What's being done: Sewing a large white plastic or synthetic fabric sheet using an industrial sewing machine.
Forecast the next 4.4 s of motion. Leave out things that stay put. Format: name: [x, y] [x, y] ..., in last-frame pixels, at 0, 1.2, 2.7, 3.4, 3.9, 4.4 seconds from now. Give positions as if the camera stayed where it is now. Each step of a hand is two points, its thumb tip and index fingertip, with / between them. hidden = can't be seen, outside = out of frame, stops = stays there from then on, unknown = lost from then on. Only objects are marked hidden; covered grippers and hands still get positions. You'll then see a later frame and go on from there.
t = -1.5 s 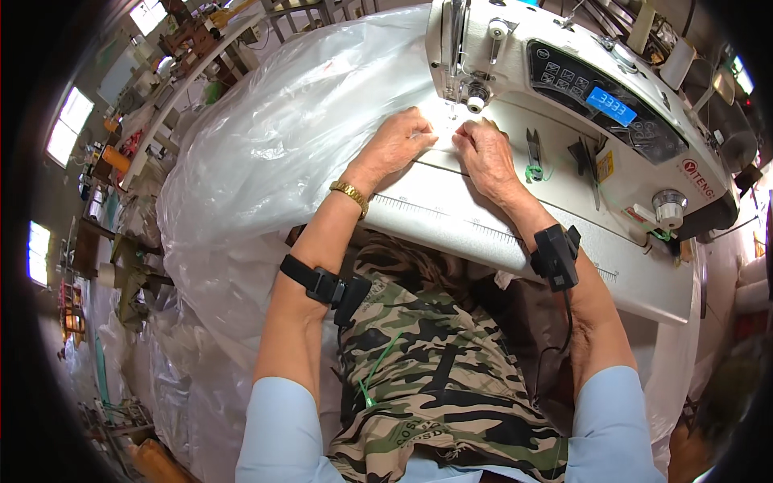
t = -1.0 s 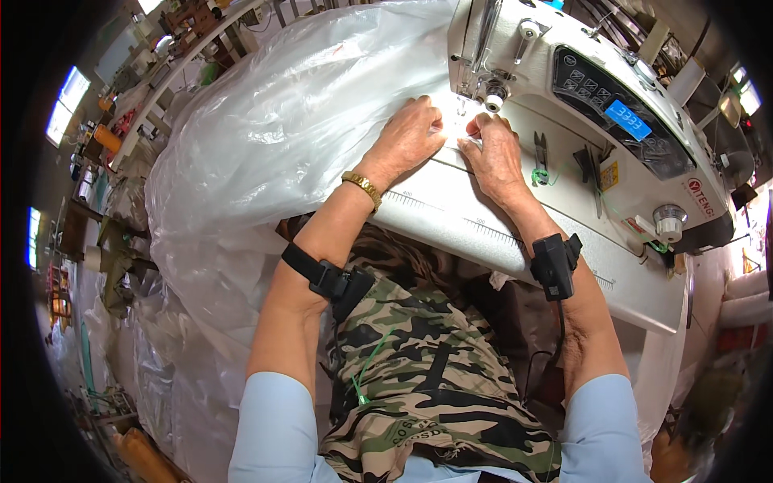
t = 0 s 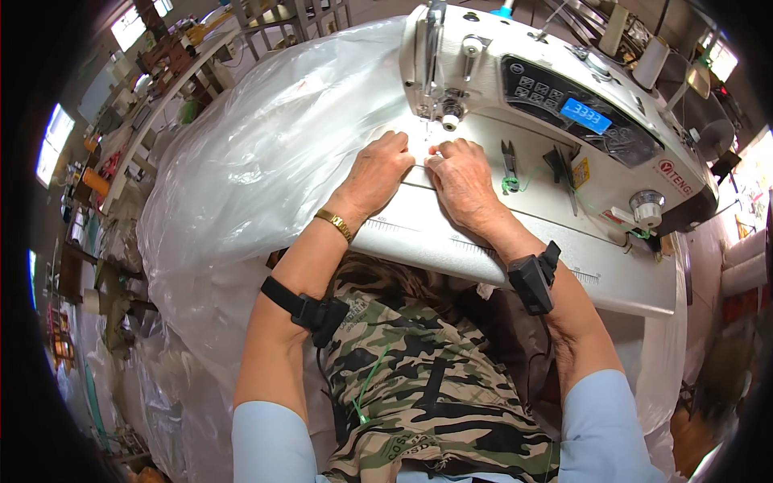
large white translucent plastic sheet: [272, 151] [259, 162] [290, 154] [259, 211] [261, 278] [278, 289]
left hand: [406, 165]/[408, 165] [409, 150]/[411, 152] [225, 172]/[216, 156] [150, 269]/[142, 262] [177, 316]/[158, 294] [362, 333]/[354, 326]
right hand: [432, 170]/[431, 166] [442, 167]/[442, 162] [436, 166]/[442, 152] [416, 278]/[417, 264] [343, 345]/[329, 352] [358, 381]/[353, 369]

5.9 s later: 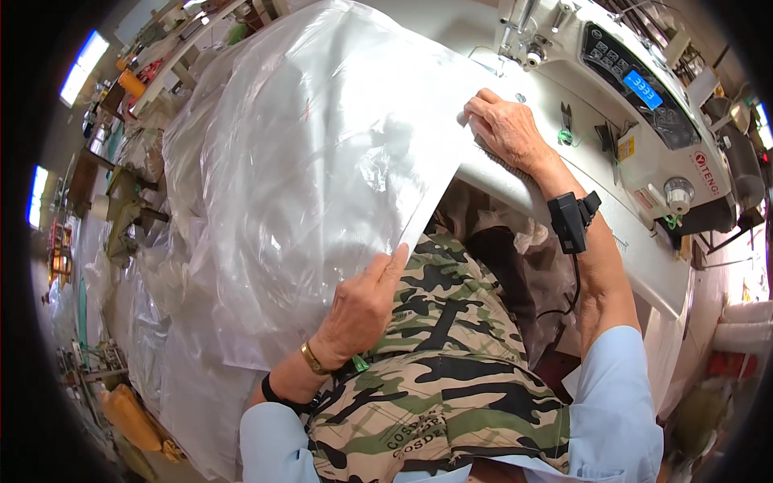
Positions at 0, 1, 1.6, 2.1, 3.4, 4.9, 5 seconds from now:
large white translucent plastic sheet: [326, 187] [363, 100] [368, 85] [351, 136] [368, 149] [350, 179] [350, 173]
left hand: [388, 288]/[404, 248] [441, 188]/[448, 180] [476, 99]/[469, 99] [373, 86]/[361, 73] [374, 82]/[366, 68] [352, 213]/[343, 211] [342, 209]/[336, 216]
right hand: [476, 120]/[473, 115] [466, 127]/[475, 98] [482, 109]/[474, 86] [490, 108]/[485, 82] [413, 294]/[397, 297] [460, 256]/[454, 245] [483, 244]/[489, 228]

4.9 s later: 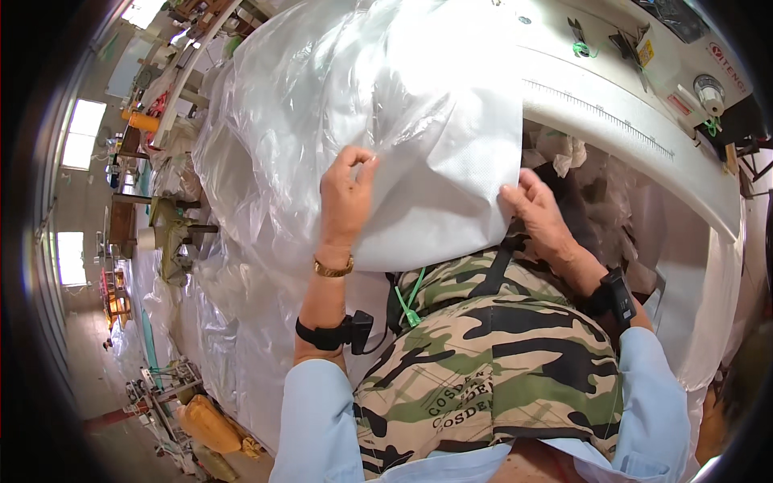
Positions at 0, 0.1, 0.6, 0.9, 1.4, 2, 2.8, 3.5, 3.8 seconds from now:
large white translucent plastic sheet: [374, 133] [371, 126] [367, 133] [375, 128] [368, 135] [375, 134] [376, 128] [374, 131] [365, 148]
left hand: [384, 165]/[375, 165] [371, 162]/[367, 170] [448, 237]/[448, 222] [446, 204]/[433, 181] [451, 197]/[444, 179] [411, 185]/[409, 189] [440, 197]/[445, 201] [476, 218]/[482, 215] [466, 216]/[473, 212]
right hand: [503, 188]/[496, 179] [523, 171]/[526, 154] [454, 197]/[441, 200] [451, 231]/[445, 238] [445, 247]/[444, 241] [448, 206]/[445, 219] [505, 174]/[516, 156] [465, 277]/[471, 272] [503, 215]/[508, 235]

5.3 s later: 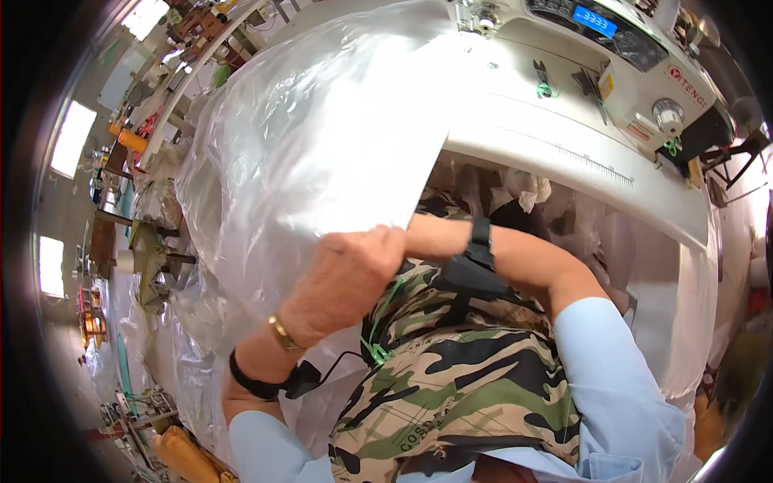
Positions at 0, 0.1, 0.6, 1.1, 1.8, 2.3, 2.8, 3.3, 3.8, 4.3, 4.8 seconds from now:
large white translucent plastic sheet: [314, 151] [315, 156] [325, 179] [333, 179] [324, 159] [346, 117] [339, 89] [321, 91] [338, 139] [342, 144] [360, 149]
left hand: [386, 250]/[388, 249] [396, 261]/[397, 261] [411, 268]/[410, 270] [407, 270]/[407, 269] [394, 276]/[404, 235] [421, 232]/[431, 225] [433, 136]/[436, 140] [439, 80]/[437, 87] [352, 92]/[344, 80] [352, 87]/[344, 74] [343, 98]/[337, 85]
right hand: [327, 255]/[316, 245] [368, 259]/[359, 252] [452, 128]/[427, 124] [476, 88]/[449, 84] [452, 94]/[449, 84] [448, 100]/[456, 83] [446, 105]/[455, 79] [458, 89]/[455, 81] [461, 115]/[453, 96] [393, 200]/[403, 209] [417, 268]/[406, 282]

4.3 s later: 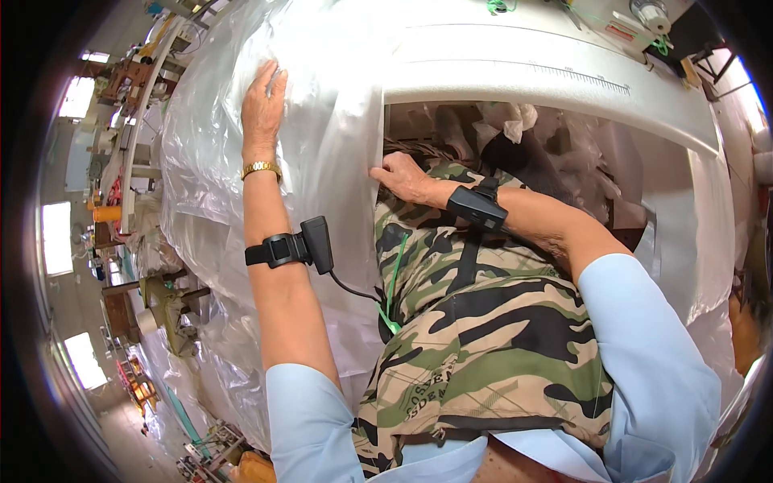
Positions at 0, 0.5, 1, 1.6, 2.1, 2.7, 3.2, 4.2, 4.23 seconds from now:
large white translucent plastic sheet: [296, 133] [309, 135] [295, 140] [281, 150] [274, 169] [280, 98] [268, 71] [252, 76] [252, 77]
left hand: [285, 71]/[274, 62] [277, 88]/[268, 77] [384, 182]/[377, 175] [410, 199]/[403, 191] [405, 216]/[393, 181] [409, 183]/[408, 166] [393, 104]/[392, 97] [388, 27]/[386, 27] [387, 27]/[385, 27]
right hand: [369, 171]/[384, 176] [408, 248]/[404, 262] [410, 241]/[402, 249] [411, 269]/[415, 257] [403, 48]/[406, 36] [397, 44]/[397, 24] [392, 60]/[391, 25] [450, 5]/outside [458, 4]/outside

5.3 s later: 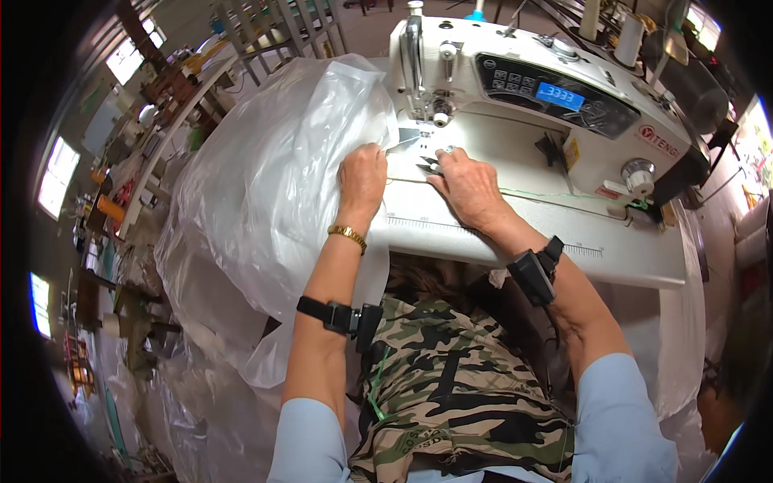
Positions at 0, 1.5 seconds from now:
large white translucent plastic sheet: [272, 193] [308, 251]
left hand: [383, 152]/[380, 157] [351, 331]/[336, 309]
right hand: [434, 176]/[443, 159] [383, 169]/[381, 156]

